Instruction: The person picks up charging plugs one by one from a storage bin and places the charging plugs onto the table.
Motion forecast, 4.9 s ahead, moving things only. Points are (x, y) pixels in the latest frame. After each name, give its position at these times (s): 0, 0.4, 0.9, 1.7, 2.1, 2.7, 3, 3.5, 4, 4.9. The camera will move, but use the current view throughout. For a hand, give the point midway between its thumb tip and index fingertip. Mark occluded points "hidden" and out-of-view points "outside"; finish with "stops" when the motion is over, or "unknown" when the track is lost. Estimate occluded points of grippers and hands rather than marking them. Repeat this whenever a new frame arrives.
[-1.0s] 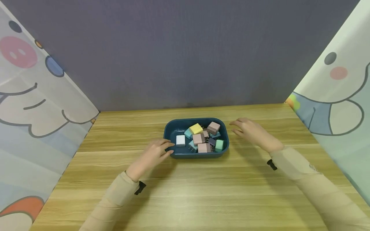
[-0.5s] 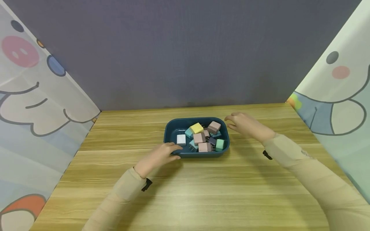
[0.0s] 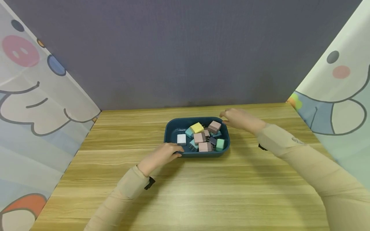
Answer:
pink and gray charging plug: (215, 126) (215, 126) (215, 126) (213, 128) (212, 128) (211, 125) (216, 120) (228, 117) (233, 119) (234, 123)
right hand: (223, 121) (216, 122) (211, 125) (209, 129) (209, 129) (210, 126) (215, 120) (228, 116) (234, 118) (236, 124)

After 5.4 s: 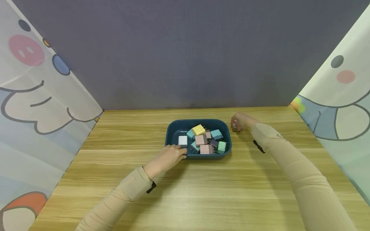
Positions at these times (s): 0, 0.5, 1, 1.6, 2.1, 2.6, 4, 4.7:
right hand: (238, 127) (237, 128) (236, 127) (231, 122) (225, 121) (218, 122) (192, 129) (191, 131)

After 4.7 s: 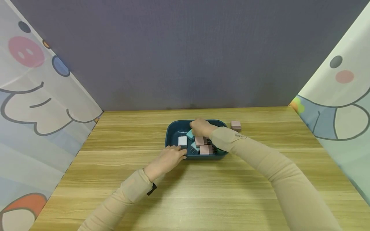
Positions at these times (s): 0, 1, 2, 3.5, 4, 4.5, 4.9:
yellow charging plug: hidden hidden (203, 127) (230, 117) (237, 116) (244, 120) hidden
right hand: (191, 132) (194, 134) (196, 123) (229, 114) (238, 115) (244, 116) unknown

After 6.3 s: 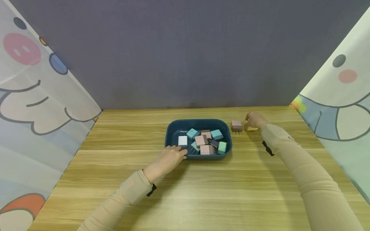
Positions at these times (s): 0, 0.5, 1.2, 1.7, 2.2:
right hand: (249, 123) (248, 123) (248, 124) (245, 117) (235, 113)

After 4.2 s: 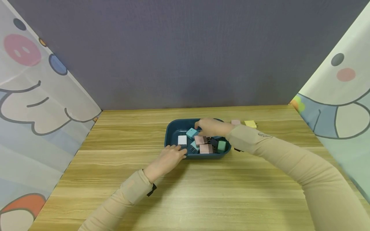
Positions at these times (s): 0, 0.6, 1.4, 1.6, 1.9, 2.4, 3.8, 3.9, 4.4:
pink and gray charging plug: (201, 140) (201, 140) (200, 141) (200, 141) (200, 141) (200, 139) (221, 118) (223, 118) hidden
right hand: (196, 134) (192, 138) (193, 143) (193, 143) (194, 144) (194, 139) (218, 118) (220, 117) unknown

